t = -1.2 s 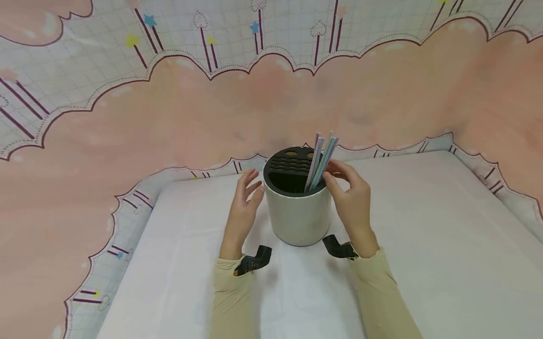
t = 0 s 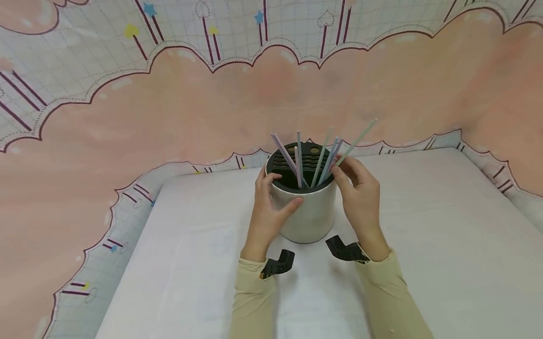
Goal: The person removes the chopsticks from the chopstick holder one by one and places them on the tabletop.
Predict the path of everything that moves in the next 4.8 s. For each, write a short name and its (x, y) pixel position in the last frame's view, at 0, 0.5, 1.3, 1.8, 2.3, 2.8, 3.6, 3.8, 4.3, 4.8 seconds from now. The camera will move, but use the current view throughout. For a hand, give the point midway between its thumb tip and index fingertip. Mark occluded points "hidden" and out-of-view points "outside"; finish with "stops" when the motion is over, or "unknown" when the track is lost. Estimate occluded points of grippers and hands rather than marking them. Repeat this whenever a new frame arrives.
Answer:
pale green chopstick: (348, 153) (391, 151) (393, 157) (371, 181) (372, 196) (374, 209) (369, 200) stops
right hand: (330, 162) (379, 150) (388, 156) (364, 175) (366, 187) (367, 201) (370, 176) (370, 166) (355, 158) (327, 164)

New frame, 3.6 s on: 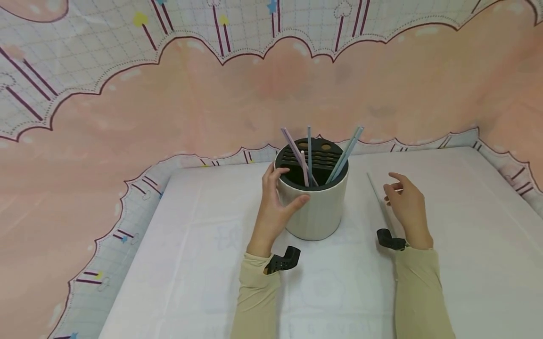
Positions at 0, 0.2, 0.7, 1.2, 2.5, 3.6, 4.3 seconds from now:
purple chopstick: hidden hidden hidden hidden (409, 163) (386, 187) (380, 205)
right hand: (382, 178) (383, 167) (367, 159) (337, 164) (381, 158) (377, 172) (371, 201)

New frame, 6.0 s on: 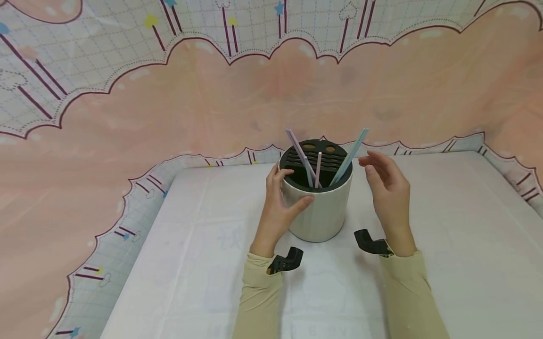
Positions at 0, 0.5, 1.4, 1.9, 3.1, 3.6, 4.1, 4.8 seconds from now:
light blue chopstick: (350, 157) (349, 158) (365, 153) (442, 151) (397, 194) (391, 211) (394, 215) (394, 215)
right hand: (362, 159) (331, 168) (345, 164) (420, 150) (390, 189) (384, 204) (383, 182) (355, 154)

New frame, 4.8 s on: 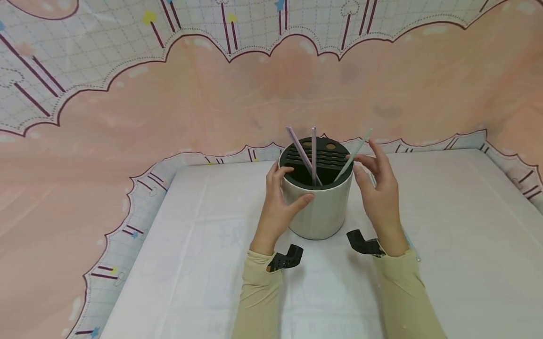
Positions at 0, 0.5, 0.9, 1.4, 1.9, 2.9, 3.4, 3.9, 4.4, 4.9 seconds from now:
pale green chopstick: (353, 156) (346, 160) (345, 157) (373, 156) (447, 156) (378, 196) (376, 207) (373, 206) (375, 218) (375, 218)
right hand: (356, 154) (326, 178) (329, 173) (357, 157) (435, 150) (371, 191) (369, 200) (367, 199) (373, 167) (334, 170)

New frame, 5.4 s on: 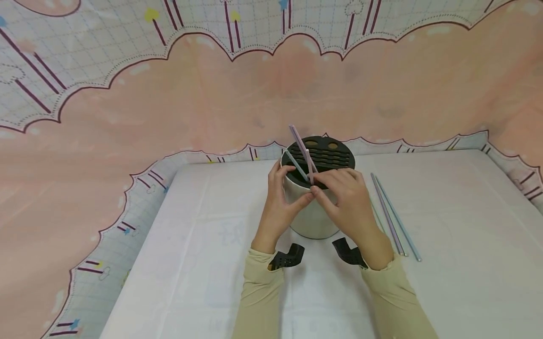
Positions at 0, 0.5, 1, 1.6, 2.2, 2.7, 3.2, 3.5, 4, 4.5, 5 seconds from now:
pink chopstick: (310, 167) (339, 160) (416, 157) (436, 158) (381, 182) (371, 204) (373, 208) stops
right hand: (307, 183) (323, 176) (390, 158) (420, 156) (375, 175) (363, 199) (371, 199) (370, 191) (365, 164) (320, 170) (301, 178)

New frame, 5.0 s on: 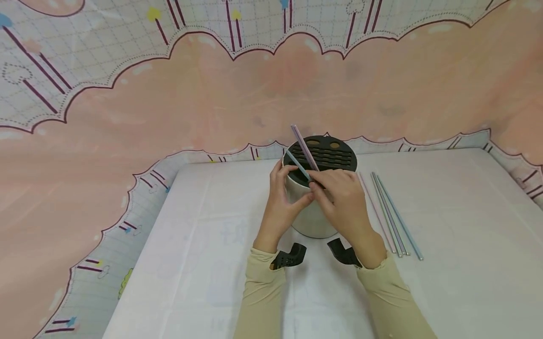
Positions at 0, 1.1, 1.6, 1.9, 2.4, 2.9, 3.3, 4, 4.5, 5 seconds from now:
light blue chopstick: (299, 166) (451, 153) (369, 184) (364, 193) (370, 204) (373, 202) (373, 207) stops
right hand: (303, 179) (435, 150) (362, 167) (357, 187) (364, 201) (368, 200) (368, 191) (358, 163) (324, 168) (304, 183)

